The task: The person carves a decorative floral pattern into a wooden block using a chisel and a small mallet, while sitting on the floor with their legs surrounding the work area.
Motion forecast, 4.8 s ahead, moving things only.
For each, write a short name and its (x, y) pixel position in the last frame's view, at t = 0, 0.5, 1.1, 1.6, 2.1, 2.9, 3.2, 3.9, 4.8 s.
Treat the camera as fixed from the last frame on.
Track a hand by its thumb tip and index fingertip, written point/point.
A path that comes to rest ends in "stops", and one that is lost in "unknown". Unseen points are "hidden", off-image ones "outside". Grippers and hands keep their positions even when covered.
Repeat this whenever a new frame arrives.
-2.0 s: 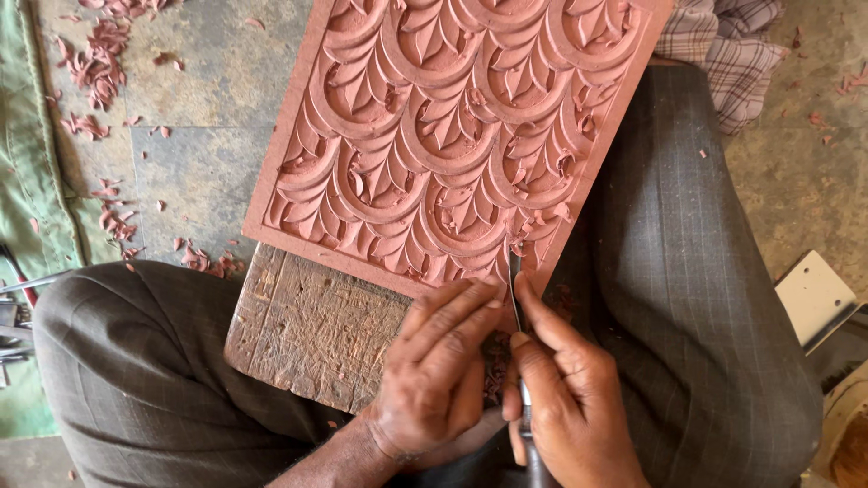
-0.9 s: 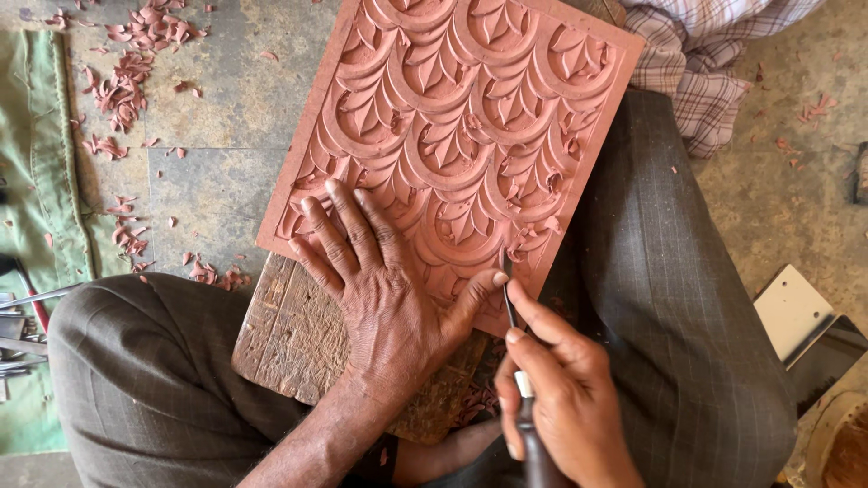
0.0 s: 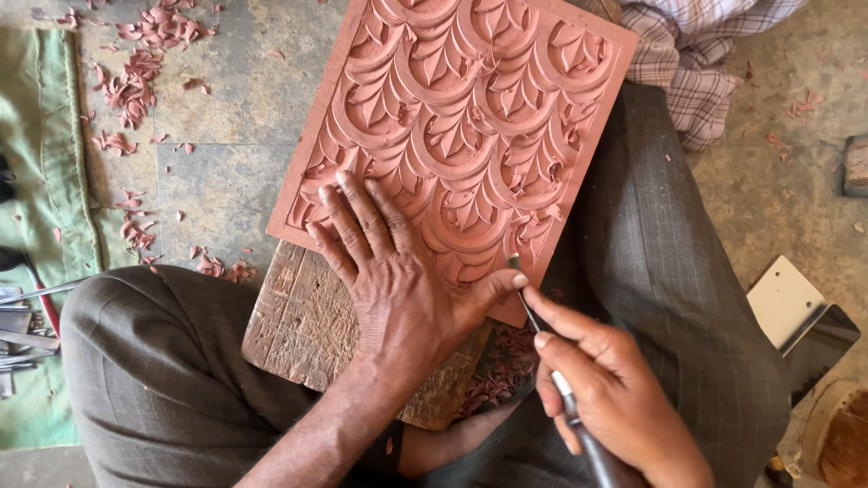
dark-handled carving chisel: (563, 389) (575, 380) (515, 370) (490, 364) (557, 386) (501, 358) (552, 372) (529, 371) (539, 375)
left hand: (516, 278)/(363, 185) (519, 272)/(366, 186) (508, 259)/(372, 185) (493, 246)/(371, 184) (526, 270)/(377, 178) (503, 240)/(379, 169) (507, 250)/(380, 166) (518, 253)/(383, 163) (523, 257)/(382, 158)
right hand: (540, 339)/(520, 282) (551, 338)/(523, 288) (508, 320)/(505, 260) (505, 297)/(505, 251) (540, 336)/(521, 280) (518, 294)/(526, 241) (547, 313)/(541, 256) (522, 315)/(515, 261) (532, 315)/(524, 260)

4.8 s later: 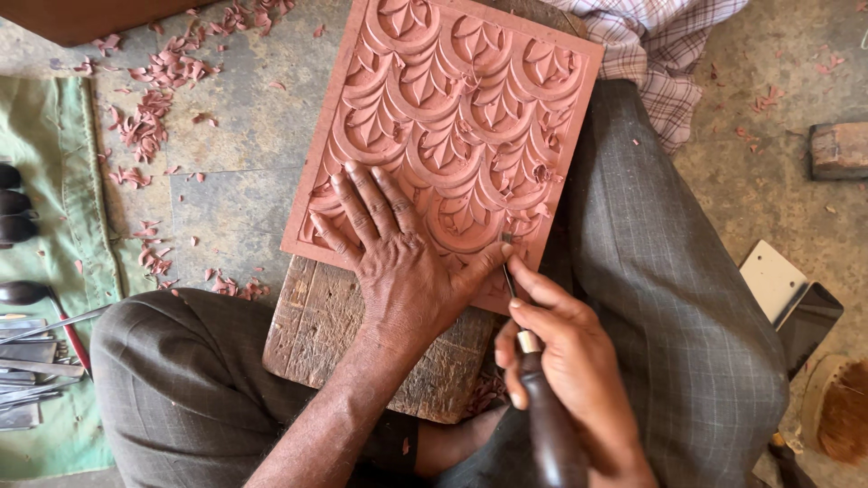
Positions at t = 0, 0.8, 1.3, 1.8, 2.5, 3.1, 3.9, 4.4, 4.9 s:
dark-handled carving chisel: (530, 355) (487, 341) (539, 348) (477, 335) (517, 348) (495, 324) (500, 346) (503, 336) (520, 335)
left hand: (505, 249)/(371, 172) (497, 235)/(367, 173) (502, 244)/(372, 173) (489, 235)/(369, 176) (497, 245)/(370, 175) (473, 231)/(367, 175) (498, 252)/(367, 176) (490, 243)/(364, 177) (493, 244)/(365, 178)
right hand: (518, 301)/(508, 254) (491, 282)/(494, 236) (520, 291)/(502, 250) (491, 272)/(494, 230) (509, 288)/(500, 247) (499, 260)/(501, 228) (503, 288)/(505, 248) (505, 274)/(501, 240) (512, 275)/(493, 239)

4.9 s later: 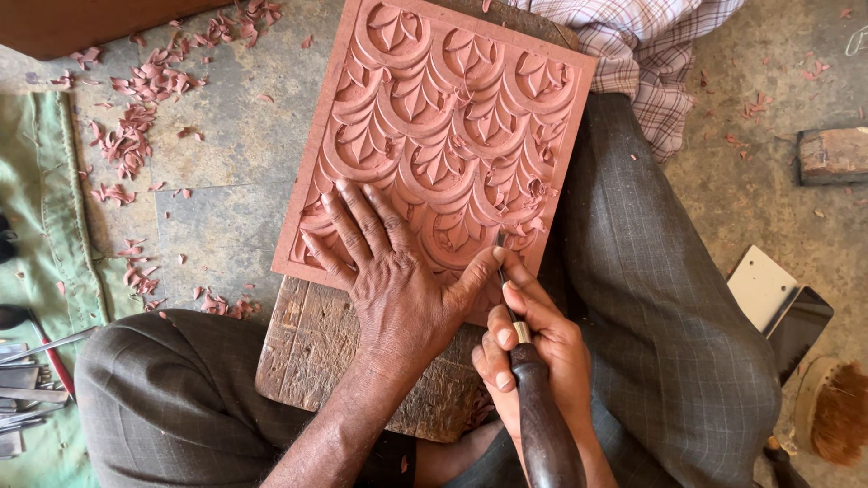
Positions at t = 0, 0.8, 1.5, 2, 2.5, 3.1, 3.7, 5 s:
dark-handled carving chisel: (525, 352) (506, 363) (492, 342) (605, 378) (570, 388) (578, 375) (549, 372) (566, 373)
left hand: (496, 258)/(362, 192) (489, 257)/(361, 192) (483, 251)/(358, 188) (470, 410)/(464, 386) (504, 362)/(515, 316) (501, 360)/(524, 299) (506, 352)/(519, 295) (502, 350)/(519, 299)
right hand: (516, 290)/(496, 252) (511, 299)/(506, 251) (504, 278)/(505, 240) (615, 323)/(608, 271) (556, 343)/(540, 287) (547, 325)/(519, 285) (531, 325)/(511, 276) (539, 322)/(513, 279)

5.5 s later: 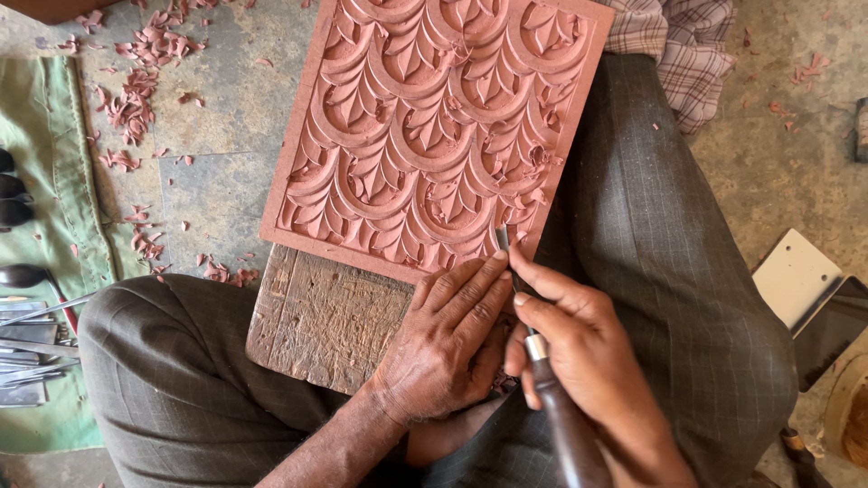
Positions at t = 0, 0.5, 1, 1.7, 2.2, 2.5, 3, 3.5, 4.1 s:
dark-handled carving chisel: (538, 357) (573, 333) (541, 393) (523, 427) (529, 410) (571, 362) (573, 366) (412, 334) (403, 290)
reddish carved floral panel: (437, 129) (435, 137) (435, 137) (474, 150) (443, 121) (354, 158) (272, 220) (313, 233) (328, 233)
worn wooden support board: (369, 290) (369, 290) (369, 290) (441, 298) (448, 285) (451, 292) (460, 306) (365, 257) (365, 257)
left hand: (493, 339)/(502, 273) (340, 287)/(256, 230) (345, 273)/(268, 227) outside outside (245, 26)/(187, 30) (221, 178)/(146, 153) (427, 221)/(380, 93) (435, 201)/(401, 136)
right hand: (520, 302)/(506, 249) (579, 283)/(541, 275) (553, 353)/(524, 379) (543, 395)/(515, 405) (563, 362)/(541, 369) (591, 317)/(566, 333) (583, 307)/(557, 302) (428, 278)/(437, 235) (424, 254)/(455, 214)

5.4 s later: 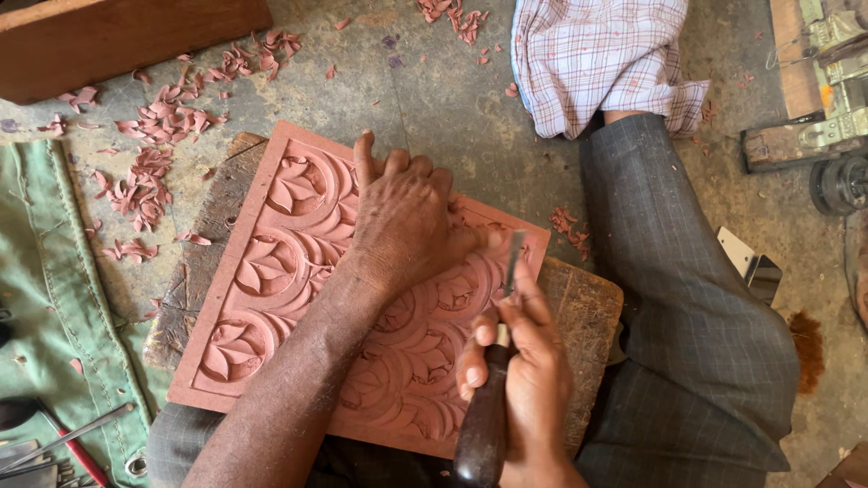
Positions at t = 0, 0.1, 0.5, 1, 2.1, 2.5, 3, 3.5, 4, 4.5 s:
dark-handled carving chisel: (498, 352) (485, 355) (482, 342) (491, 341) (475, 342) (470, 335) (477, 334) (522, 343) (554, 362) (521, 354)
left hand: (488, 239)/(437, 201) (485, 254)/(436, 204) (489, 253)/(433, 194) (496, 246)/(431, 195) (493, 264)/(403, 163) (492, 253)/(400, 167) (492, 251)/(394, 168) (471, 197)/(398, 165) (419, 176)/(420, 163) (476, 323)/(488, 290)
right hand: (518, 307)/(522, 258) (508, 310)/(509, 265) (499, 298)/(494, 256) (503, 290)/(491, 246) (490, 305)/(488, 262) (491, 296)/(489, 253) (491, 289)/(484, 246) (538, 278)/(519, 243) (566, 327)/(562, 271) (529, 321)/(522, 270)

